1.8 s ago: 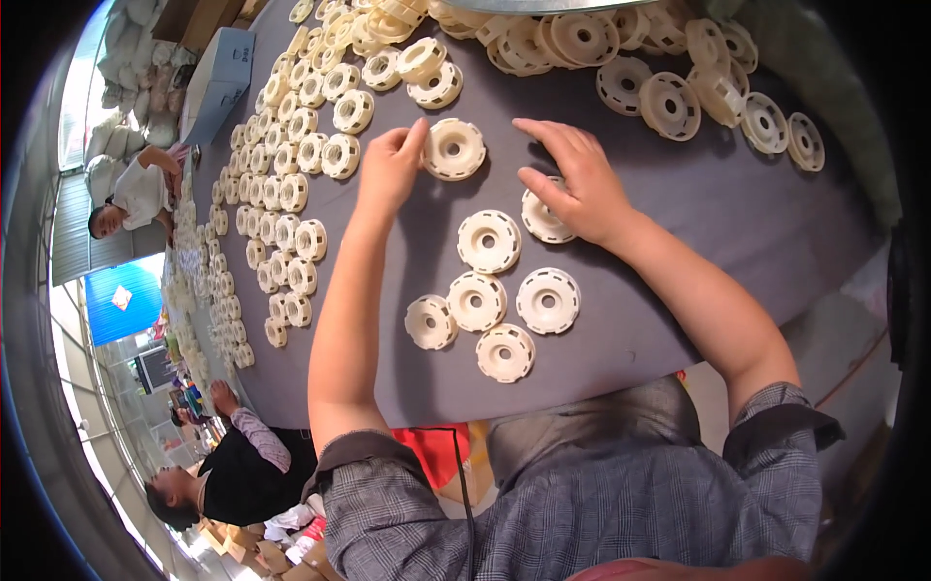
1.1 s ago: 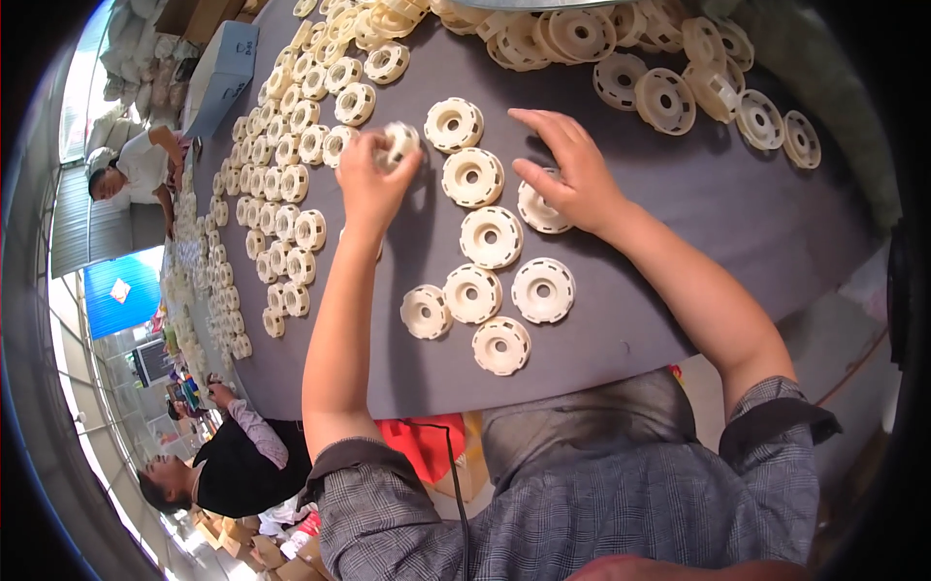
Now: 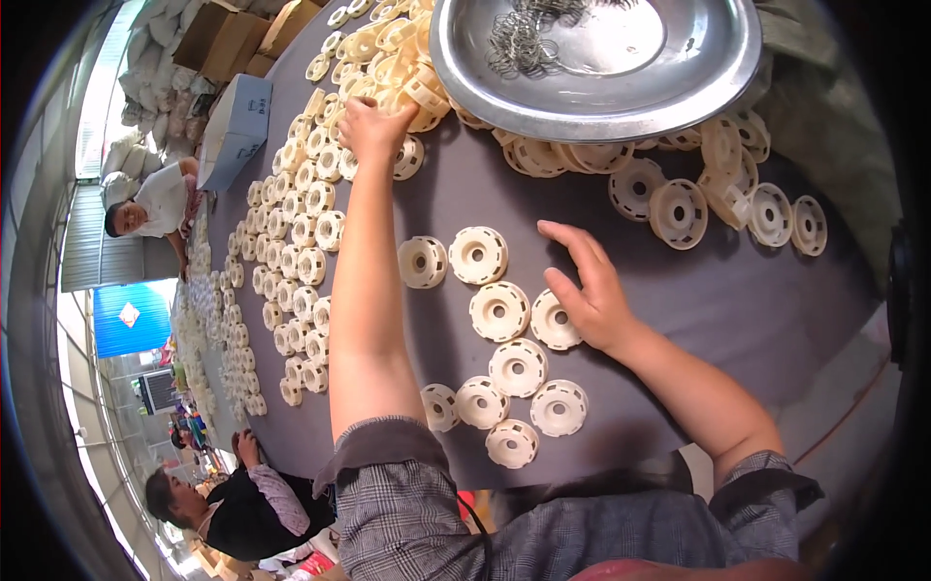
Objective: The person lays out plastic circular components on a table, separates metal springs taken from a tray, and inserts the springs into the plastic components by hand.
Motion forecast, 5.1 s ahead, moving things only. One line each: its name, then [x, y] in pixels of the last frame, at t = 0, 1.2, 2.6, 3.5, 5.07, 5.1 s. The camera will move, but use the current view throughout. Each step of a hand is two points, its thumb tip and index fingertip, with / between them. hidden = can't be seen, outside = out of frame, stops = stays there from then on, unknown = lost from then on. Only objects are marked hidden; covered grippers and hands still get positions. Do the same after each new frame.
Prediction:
cream plastic disc: hidden [447, 328] [420, 319] stops
cream plastic disc: hidden [559, 253] [378, 404] [380, 369] stops
cream plastic disc: hidden [536, 263] [591, 240] [572, 232] stops
cream plastic disc: [438, 407] [438, 407] [438, 407] [438, 409] [389, 421] [389, 421]
bunch of metal springs: [521, 44] hidden hidden hidden [505, 339] [502, 356]
left hand: [414, 111]/[366, 106] [469, 352]/[439, 333] [341, 389]/[386, 389] [509, 444]/[426, 396] [413, 400]/[386, 359] [429, 393]/[397, 349]
right hand: [546, 277]/[546, 228] [569, 240]/[529, 217] [586, 220]/[585, 211] [569, 412]/[557, 332] [455, 339]/[443, 341] [449, 363]/[439, 368]

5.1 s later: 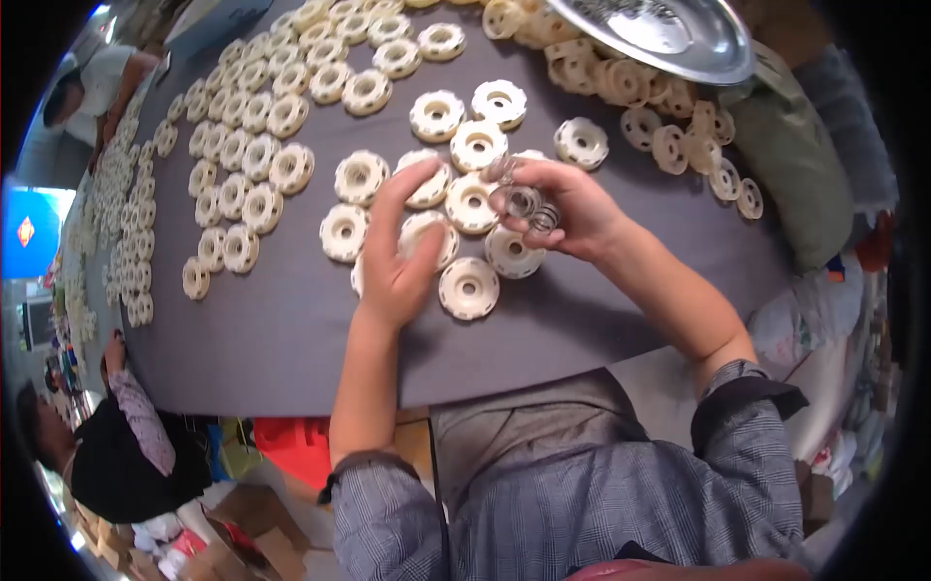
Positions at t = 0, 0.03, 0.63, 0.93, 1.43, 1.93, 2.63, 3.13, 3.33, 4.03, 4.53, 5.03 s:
bunch of metal springs: [527, 203] [518, 220] [518, 232] [485, 233] [470, 233] [487, 199] [486, 204] [470, 238] [477, 246] [492, 258] [493, 257] [502, 232]
left hand: [440, 228]/[424, 170] [463, 221]/[450, 156] [356, 232]/[338, 220] [386, 226]/[352, 197] [470, 252]/[445, 227] [491, 259]/[484, 229] [348, 267]/[326, 244] [461, 276]/[434, 222] [485, 264]/[468, 228] [483, 260]/[454, 218] [492, 279]/[465, 281] [443, 244]/[421, 226]
right hand: [523, 157]/[497, 166] [503, 184]/[478, 197] [512, 191]/[474, 213] [492, 215]/[458, 200] [479, 235]/[459, 220] [518, 188]/[481, 173] [500, 207]/[473, 190] [483, 224]/[456, 224] [482, 226]/[468, 228] [492, 222]/[459, 196] [486, 261]/[483, 241] [503, 211]/[496, 218]

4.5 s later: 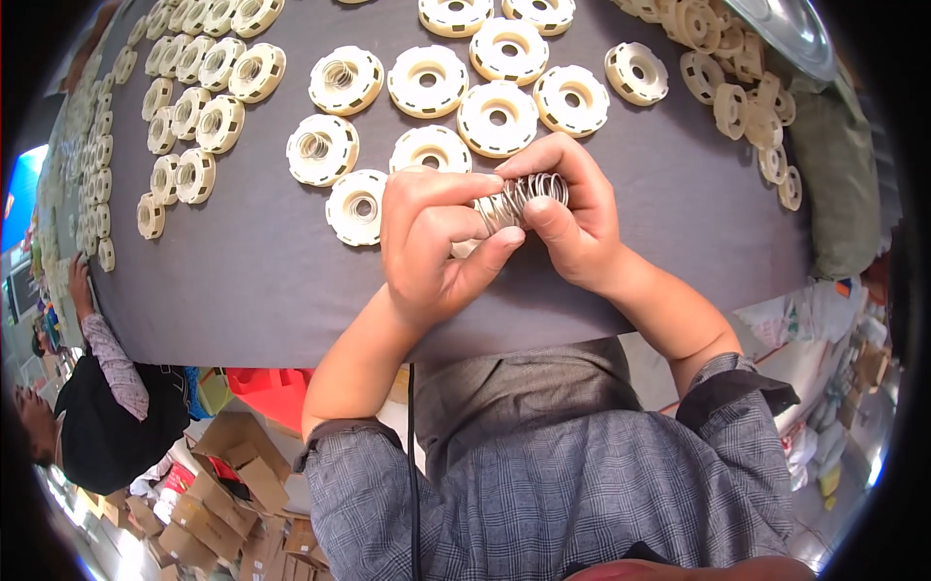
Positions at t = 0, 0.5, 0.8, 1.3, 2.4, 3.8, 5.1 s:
bunch of metal springs: [524, 200] [538, 167] [537, 155] [545, 185] [519, 191] [484, 210] [588, 168]
left hand: [517, 229]/[480, 231] [449, 171]/[422, 145] [455, 174]/[433, 153] [532, 221]/[520, 175] [529, 210]/[508, 163] [503, 230]/[492, 172] [583, 180]/[600, 121]
right hand: [514, 206]/[510, 176] [545, 140]/[532, 147] [554, 122]/[530, 136] [552, 179]/[544, 146] [542, 155]/[537, 151] [508, 181]/[464, 133] [633, 115]/[558, 98]

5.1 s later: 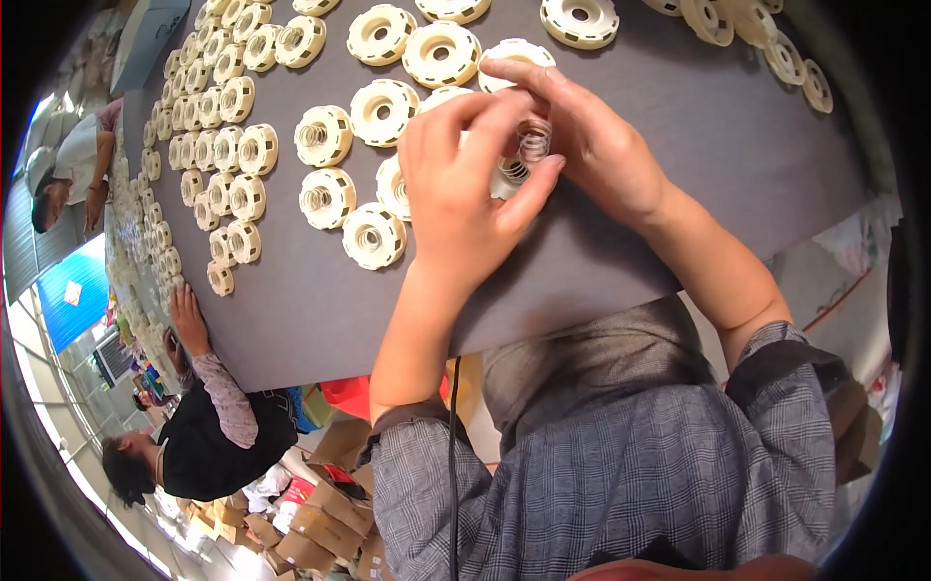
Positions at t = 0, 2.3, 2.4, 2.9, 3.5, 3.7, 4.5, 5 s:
bunch of metal springs: [529, 145] [566, 124] [565, 121] [569, 153] [557, 134] [569, 141] [537, 113] [518, 136]
left hand: [537, 156]/[514, 96] [559, 175]/[520, 133] [559, 170]/[520, 130] [574, 182]/[541, 166] [538, 161]/[515, 138] [517, 138]/[483, 117] [356, 72]/[348, 62] [526, 154]/[517, 88]
right hand: [547, 73]/[480, 86] [610, 78]/[546, 88] [606, 80]/[542, 95] [605, 104]/[559, 106] [618, 71]/[581, 84] [606, 108]/[576, 109] [534, 90]/[502, 109] [561, 46]/[468, 105]

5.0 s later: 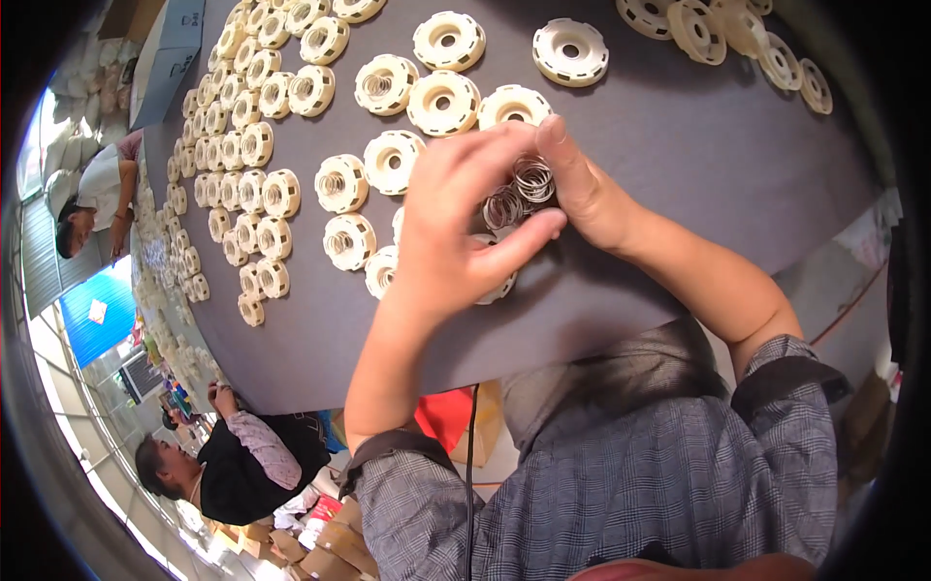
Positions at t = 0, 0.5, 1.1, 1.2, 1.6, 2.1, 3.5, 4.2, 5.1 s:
bunch of metal springs: [522, 190] [531, 246] [520, 236] [519, 220] [531, 225] [527, 223] [549, 202] [514, 214] [484, 187]
left hand: [531, 204]/[518, 145] [510, 237]/[486, 196] [482, 227]/[483, 237] [494, 231]/[481, 223] [495, 227]/[497, 241] [546, 257]/[500, 214] [406, 173]/[386, 148] [491, 184]/[481, 196] [479, 191]/[471, 170]
right hand: [554, 108]/[477, 158] [487, 216]/[508, 255] [496, 263]/[509, 223] [494, 238]/[507, 220] [501, 230]/[515, 213] [497, 200]/[509, 207] [515, 166]/[523, 183] [491, 195]/[496, 205] [490, 209]/[482, 184]

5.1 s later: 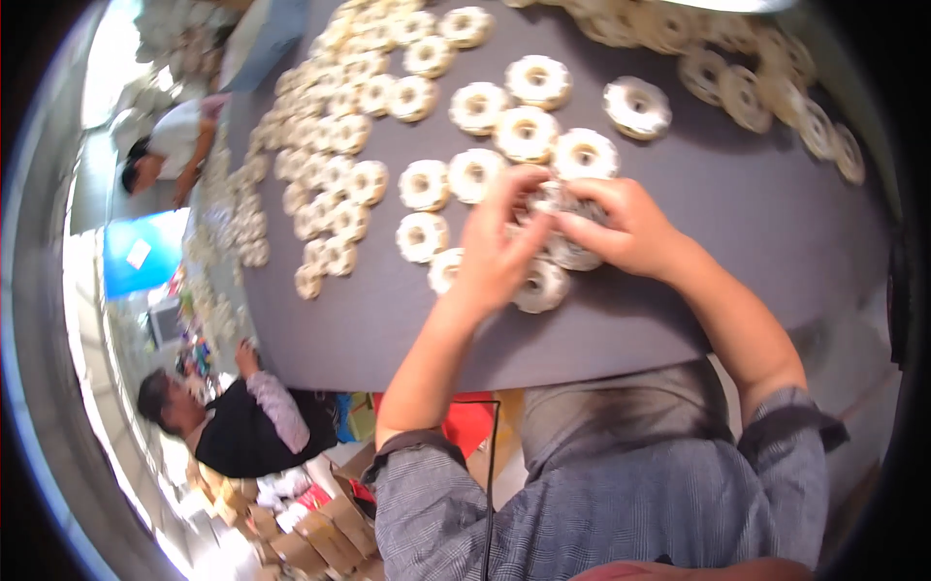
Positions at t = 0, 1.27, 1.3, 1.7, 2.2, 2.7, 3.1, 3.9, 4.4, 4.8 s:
bunch of metal springs: [556, 206] [607, 172] [625, 147] [635, 134] [595, 162] [633, 152] [632, 143] [630, 121] [606, 194] [633, 193]
metal coil spring: hidden [496, 205] [479, 198] [521, 130] stops
left hand: [551, 209]/[547, 191] [492, 194]/[513, 208] [476, 194]/[494, 212] [539, 136]/[524, 121] [602, 190]/[594, 146] [644, 197]/[608, 156] [577, 129]/[598, 147] [615, 146]/[601, 107] [606, 215]/[576, 204] [617, 239]/[595, 203]
right hand: [558, 225]/[554, 204] [589, 191]/[605, 161] [599, 167]/[618, 139] [620, 122]/[610, 127] [598, 130]/[583, 137] [643, 123]/[629, 116] [701, 97]/[684, 96] [639, 96]/[621, 104] [591, 186]/[596, 177] [614, 189]/[616, 174]

